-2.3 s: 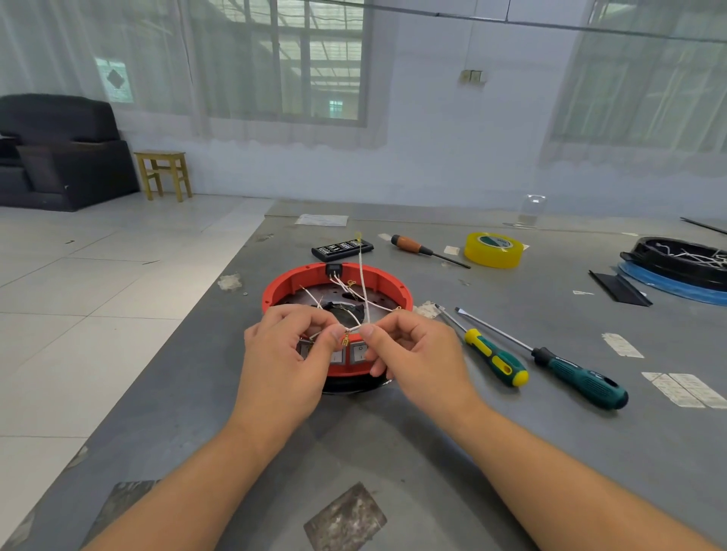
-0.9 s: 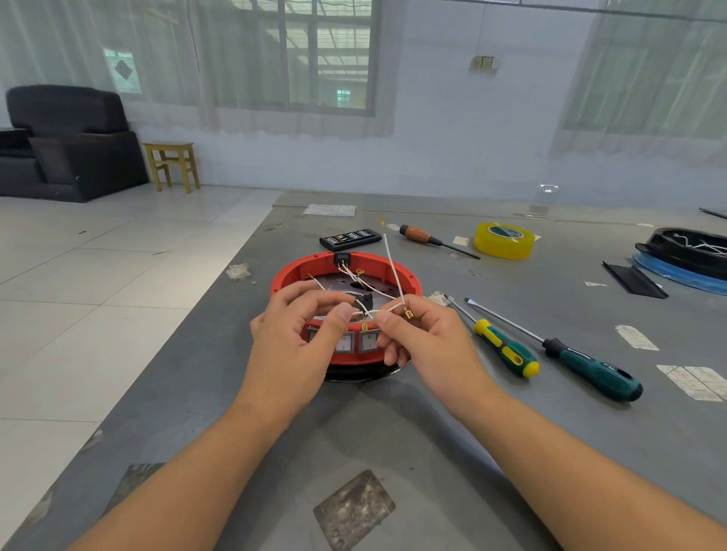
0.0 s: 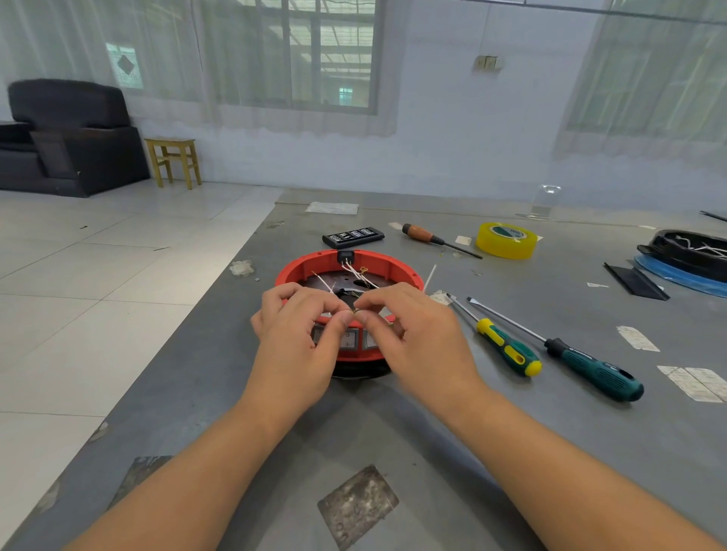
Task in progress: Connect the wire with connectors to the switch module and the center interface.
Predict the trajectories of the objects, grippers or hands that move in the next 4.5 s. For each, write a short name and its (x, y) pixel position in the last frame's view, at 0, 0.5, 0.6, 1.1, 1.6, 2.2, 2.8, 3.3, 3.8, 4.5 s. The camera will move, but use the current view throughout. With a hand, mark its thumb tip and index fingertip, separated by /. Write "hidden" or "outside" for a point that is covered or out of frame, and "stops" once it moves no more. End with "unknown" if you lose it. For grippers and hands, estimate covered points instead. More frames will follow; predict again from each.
round red appliance housing with switches: (350, 307) (347, 308) (347, 307) (350, 300) (360, 325) (344, 260) (354, 256) (355, 256) (354, 256) (345, 257)
white wire with brass connectors: (357, 311) (366, 299) (358, 297) (343, 301) (347, 314) (349, 303) (341, 306) (341, 307) (340, 308) (349, 309)
left hand: (344, 313)/(349, 318) (322, 328)/(321, 311) (326, 335)/(321, 314) (334, 351)/(325, 325) (332, 347)/(332, 333) (323, 340)/(309, 316) (326, 338)/(311, 319) (331, 337)/(314, 320) (330, 337)/(315, 321) (339, 341)/(299, 327)
right hand: (363, 311)/(359, 304) (372, 287)/(366, 289) (358, 284)/(354, 288) (345, 288)/(343, 294) (347, 302)/(346, 310) (352, 295)/(350, 303) (346, 306)/(344, 315) (346, 307)/(343, 314) (344, 313)/(343, 318) (351, 295)/(351, 301)

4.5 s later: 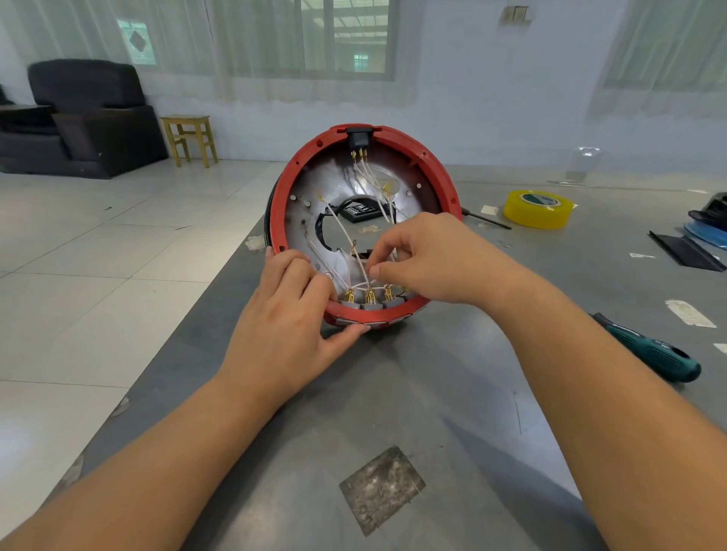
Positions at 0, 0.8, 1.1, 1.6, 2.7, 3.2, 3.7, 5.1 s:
left hand: (359, 317)/(317, 302) (367, 319)/(317, 304) (365, 320)/(318, 304) (366, 323)/(317, 305) (369, 326)/(308, 300) (375, 324)/(306, 300) (372, 324)/(309, 298) (368, 324)/(308, 298)
right hand: (371, 267)/(371, 274) (370, 282)/(369, 288) (370, 281)/(370, 288) (373, 286)/(371, 292) (378, 276)/(377, 281) (371, 285)/(375, 294) (370, 283)/(375, 293) (368, 293)/(374, 299)

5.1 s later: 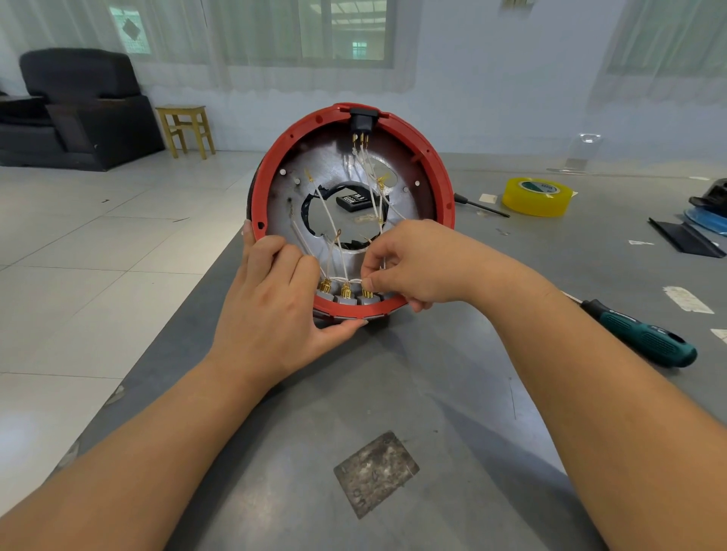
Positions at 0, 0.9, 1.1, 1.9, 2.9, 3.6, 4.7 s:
round red appliance housing with switches: (351, 212) (351, 217) (356, 220) (360, 212) (367, 213) (368, 212) (350, 214)
white wire with brass connectors: (359, 279) (367, 266) (367, 266) (366, 278) (371, 278) (370, 279) (365, 276)
left hand: (363, 311)/(302, 286) (350, 311)/(297, 269) (363, 312)/(304, 258) (367, 311)/(302, 275) (379, 311)/(310, 278) (374, 313)/(307, 277) (364, 312)/(301, 279)
right hand: (362, 281)/(369, 286) (380, 300)/(387, 283) (376, 304)/(383, 286) (384, 276)/(377, 282) (374, 274)/(374, 284) (373, 276)/(373, 287) (377, 320)/(369, 270)

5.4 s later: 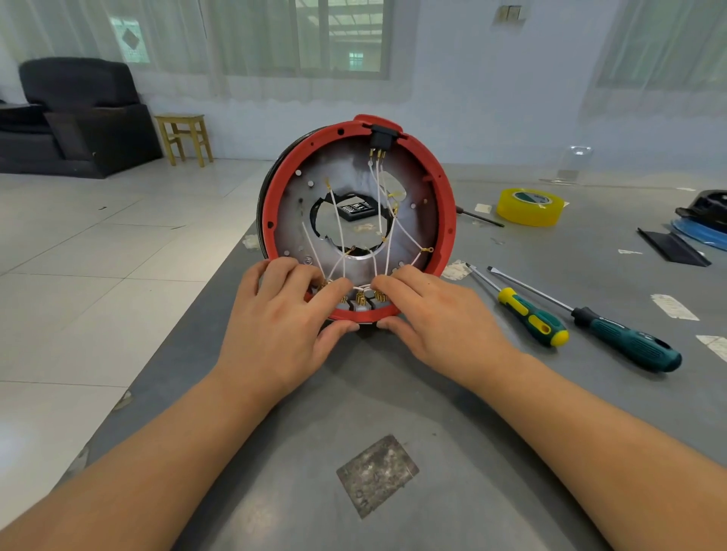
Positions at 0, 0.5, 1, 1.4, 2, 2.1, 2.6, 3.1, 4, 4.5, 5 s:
round red appliance housing with switches: (357, 222) (354, 221) (345, 245) (360, 308) (365, 306) (364, 307) (366, 307) (366, 307) (366, 307) (366, 307) (374, 304)
white wire with brass connectors: (373, 284) (371, 284) (371, 280) (383, 311) (386, 312) (386, 310) (392, 306) (389, 307) (378, 311) (385, 308) (407, 310)
left hand: (349, 319)/(332, 285) (338, 328)/(325, 284) (345, 326)/(327, 286) (369, 349)/(361, 311) (348, 296)/(354, 300) (347, 296)/(353, 305) (366, 277)/(389, 267) (360, 266)/(377, 263) (368, 269)/(367, 263) (360, 256)/(361, 262) (317, 276)/(293, 253)
right hand: (380, 321)/(375, 283) (383, 320)/(376, 284) (393, 309)/(380, 271) (405, 333)/(385, 300) (375, 282)/(388, 291) (379, 283)/(382, 289) (389, 274)/(385, 286) (381, 254)/(380, 261) (366, 282)/(369, 281) (386, 269)/(384, 251) (453, 260)/(446, 265)

